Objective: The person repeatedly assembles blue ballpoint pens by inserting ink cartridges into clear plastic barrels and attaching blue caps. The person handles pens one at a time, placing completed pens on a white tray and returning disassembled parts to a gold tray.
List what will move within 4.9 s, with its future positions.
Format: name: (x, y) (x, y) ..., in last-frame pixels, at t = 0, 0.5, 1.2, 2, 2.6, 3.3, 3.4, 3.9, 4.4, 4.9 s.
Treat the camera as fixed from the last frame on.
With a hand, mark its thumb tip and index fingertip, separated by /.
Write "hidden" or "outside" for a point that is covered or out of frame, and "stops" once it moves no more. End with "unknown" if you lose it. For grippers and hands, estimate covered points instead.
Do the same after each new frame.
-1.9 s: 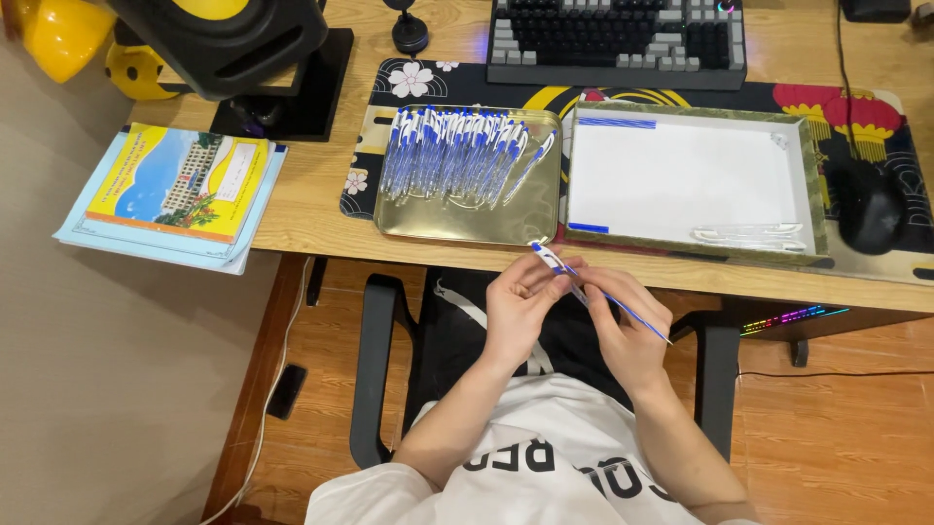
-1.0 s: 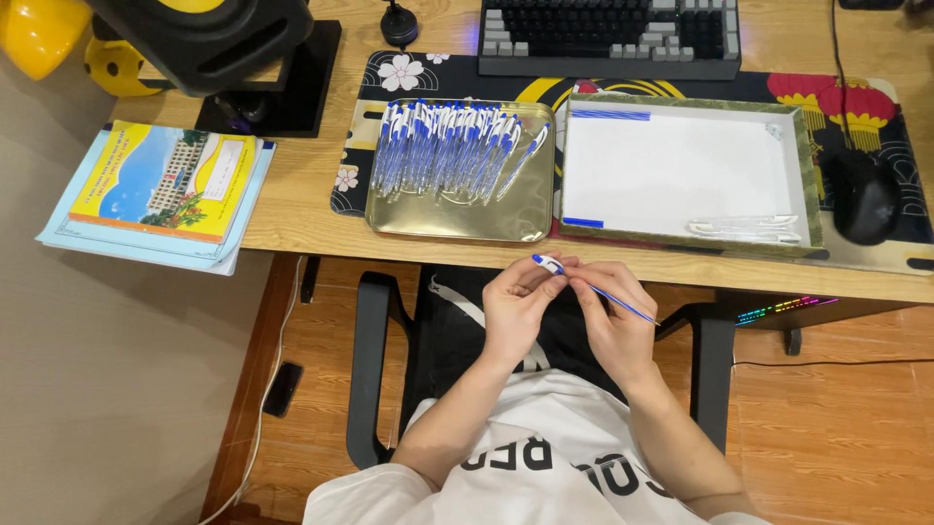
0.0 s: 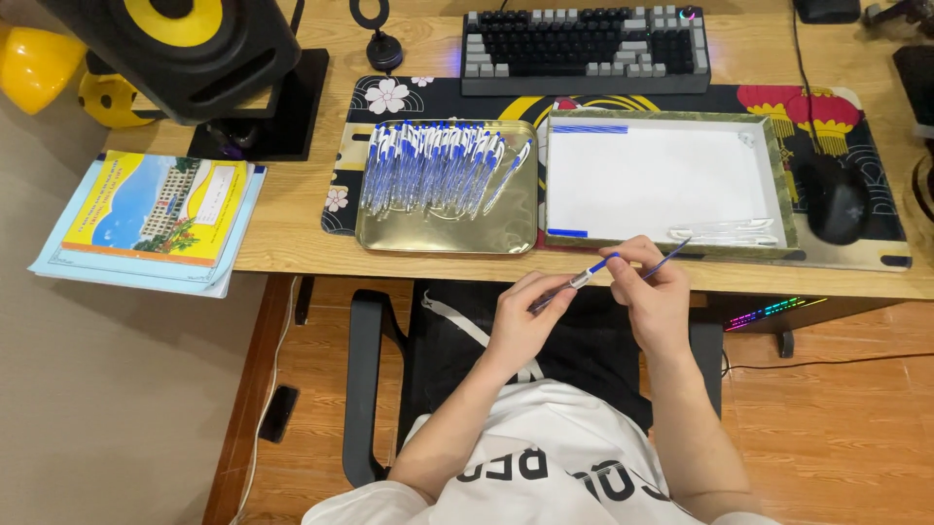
blue ink refill: (664, 258) (653, 241) (588, 192) (589, 204) (610, 260) (616, 244) (635, 224) (793, 136) (727, 183) (725, 204)
clear pen barrel with white clip: (563, 289) (560, 285) (534, 272) (536, 285) (545, 315) (570, 224) (586, 212) (746, 143) (722, 202) (718, 232)
blue pen plunger cap: (601, 264) (595, 253) (576, 222) (577, 233) (578, 240) stops
left hand: (573, 291)/(576, 278) (566, 287)/(570, 277) (531, 276)/(539, 268) (537, 274)/(540, 262) (520, 277)/(517, 254) (553, 278)/(560, 275) (560, 285)/(566, 280) stops
right hand: (612, 257)/(604, 249) (603, 246)/(592, 241) (578, 207)/(574, 210) (574, 220)/(563, 227) (570, 264)/(554, 258) (563, 246)/(562, 237) (569, 237)/(572, 226) (759, 160)/(746, 124) (733, 207)/(725, 207) (722, 226)/(727, 235)

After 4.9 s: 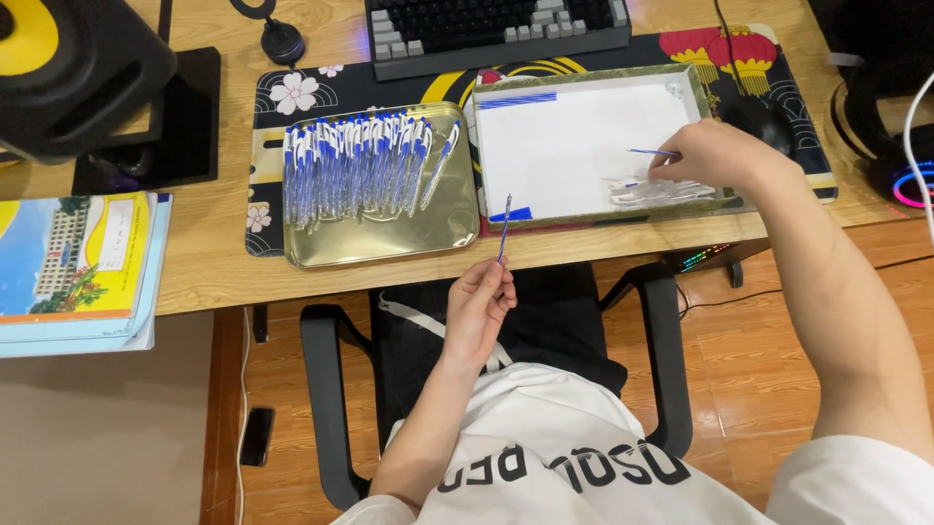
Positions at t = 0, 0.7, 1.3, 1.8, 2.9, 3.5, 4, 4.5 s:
blue ink refill: (652, 152) (554, 175) (662, 80) (615, 76) (508, 84) (533, 55) (598, 58) (636, 147)
blue ink refill: (505, 230) (505, 234) (504, 228) (492, 227) (504, 111) (517, 109) stops
left hand: (499, 268)/(509, 261) (498, 265)/(505, 260) (496, 269)/(504, 266) (492, 267)/(501, 262) (511, 273)/(530, 274) (502, 270)/(521, 275) (456, 191)/(452, 162) (446, 206)/(439, 152)
right hand: (652, 175)/(658, 183) (516, 210)/(504, 199) (682, 97)/(680, 95) (607, 92)/(608, 92) (524, 106)/(535, 109) (532, 66)/(552, 75) (587, 76)/(584, 127) (611, 162)/(593, 177)

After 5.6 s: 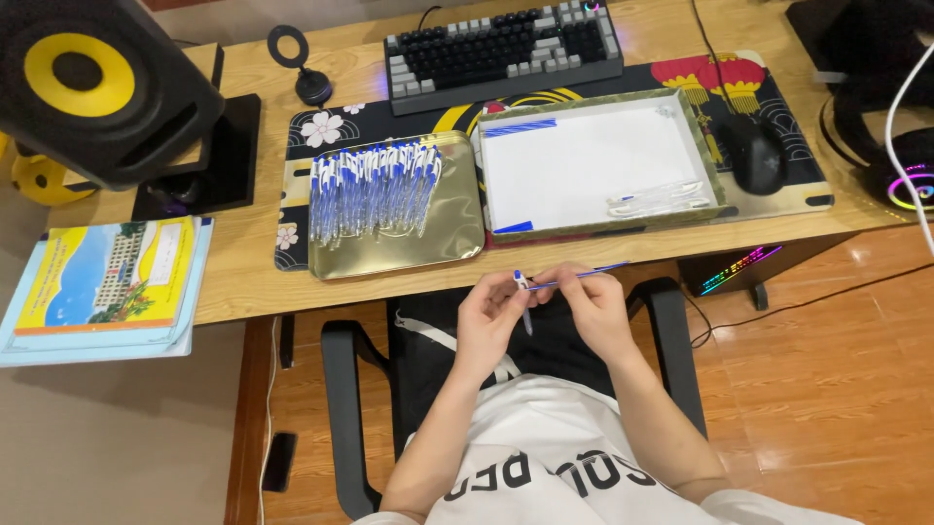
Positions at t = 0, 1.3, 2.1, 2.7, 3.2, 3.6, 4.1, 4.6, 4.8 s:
blue ink refill: (581, 274) (790, 130) (626, 289) (589, 301) (579, 300) (595, 299) (598, 291) (562, 208) (527, 219)
clear pen barrel with white clip: (524, 302) (512, 303) (550, 292) (526, 290) (515, 292) (520, 288) (515, 301) (531, 299) hidden
blue pen plunger cap: (517, 274) (481, 269) (522, 264) (502, 274) (498, 280) (524, 282) (541, 282) (534, 209) (515, 225)
left hand: (525, 293)/(521, 274) (506, 284)/(506, 271) (546, 278)/(544, 258) (530, 284)/(524, 265) (528, 286)/(518, 271) (536, 291)/(526, 280) (542, 294)/(534, 280) (539, 296)/(550, 297) (563, 313)/(565, 334)
right hand: (557, 266)/(535, 292) (780, 122)/(767, 119) (580, 283)/(562, 285) (552, 289)/(542, 281) (539, 292)/(530, 290) (575, 270)/(546, 250) (545, 283)/(540, 277) (543, 212)/(536, 204) (515, 232)/(517, 228)

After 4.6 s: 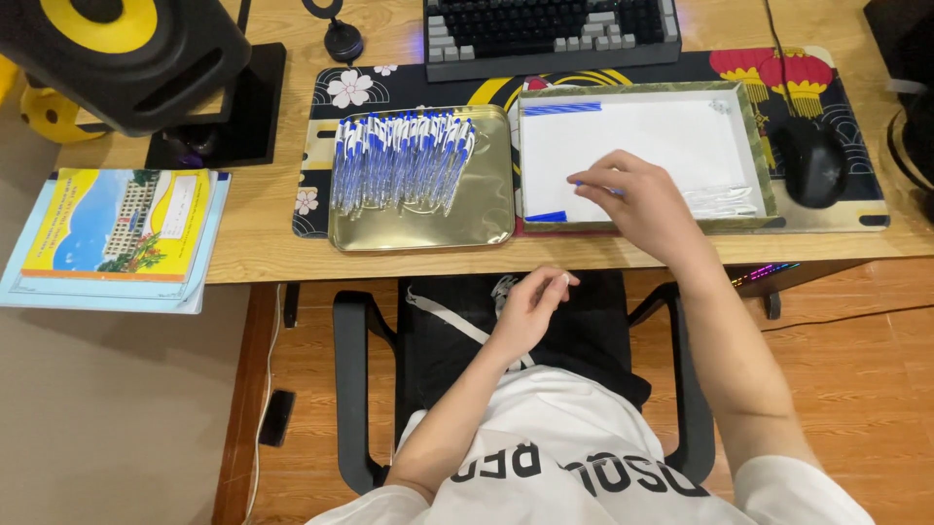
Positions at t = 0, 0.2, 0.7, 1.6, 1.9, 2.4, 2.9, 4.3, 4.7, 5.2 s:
blue ink refill: (601, 187) (558, 195) (688, 273) hidden hidden hidden hidden (661, 250) (714, 135) (686, 192)
clear pen barrel with white clip: (563, 279) hidden hidden (505, 293) (493, 311) hidden hidden (603, 219) (668, 142) (662, 223)
blue pen plunger cap: (579, 184) (549, 201) (521, 235) stops
blue ink refill: hidden hidden hidden hidden hidden hidden hidden (559, 280) (558, 265) (559, 260)
left hand: (562, 277)/(573, 280) (584, 296)/(584, 319) (530, 273)/(529, 266) (475, 253)/(479, 260) (527, 270)/(528, 280) (514, 280)/(519, 296) (590, 341)/(578, 349) (548, 300)/(555, 285) stops
right hand: (580, 189)/(573, 180) (544, 208)/(545, 205) (642, 268)/(647, 310) (802, 238)/(778, 242) (796, 256)/(773, 258) (783, 268)/(759, 266) (704, 276)/(673, 293) (577, 239)/(570, 221) (668, 157)/(671, 140) (671, 213)/(679, 217)

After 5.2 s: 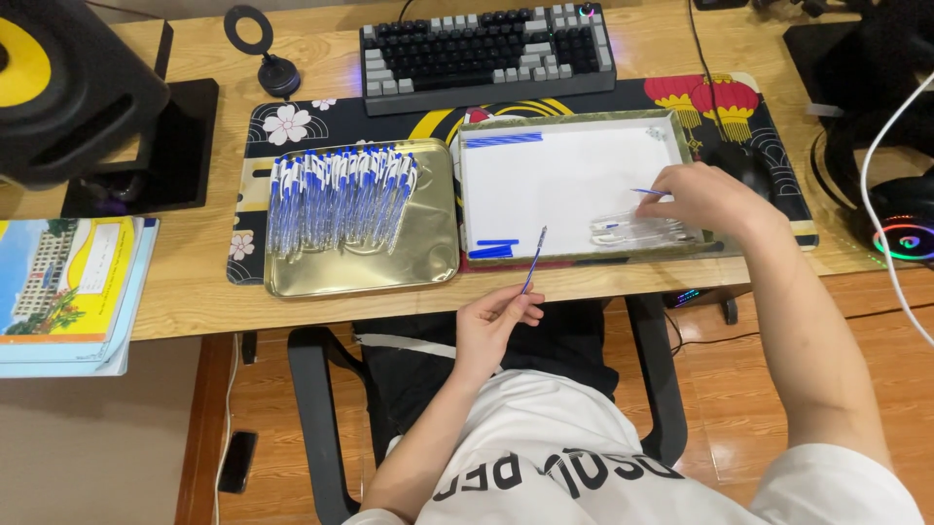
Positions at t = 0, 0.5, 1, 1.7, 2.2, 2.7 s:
blue ink refill: (651, 191) (645, 184) (635, 179) (642, 114) (629, 131) (630, 123)
blue ink refill: (534, 262) (538, 260) (547, 267) (550, 269) (555, 270) (544, 265)
left hand: (526, 297)/(534, 288) (530, 299)/(538, 289) (533, 304)/(540, 292) stops
right hand: (639, 211)/(646, 215) (607, 195)/(594, 193) (566, 213)/(562, 208) (656, 135)/(652, 140) (642, 148)/(642, 149) (634, 129)/(641, 125)

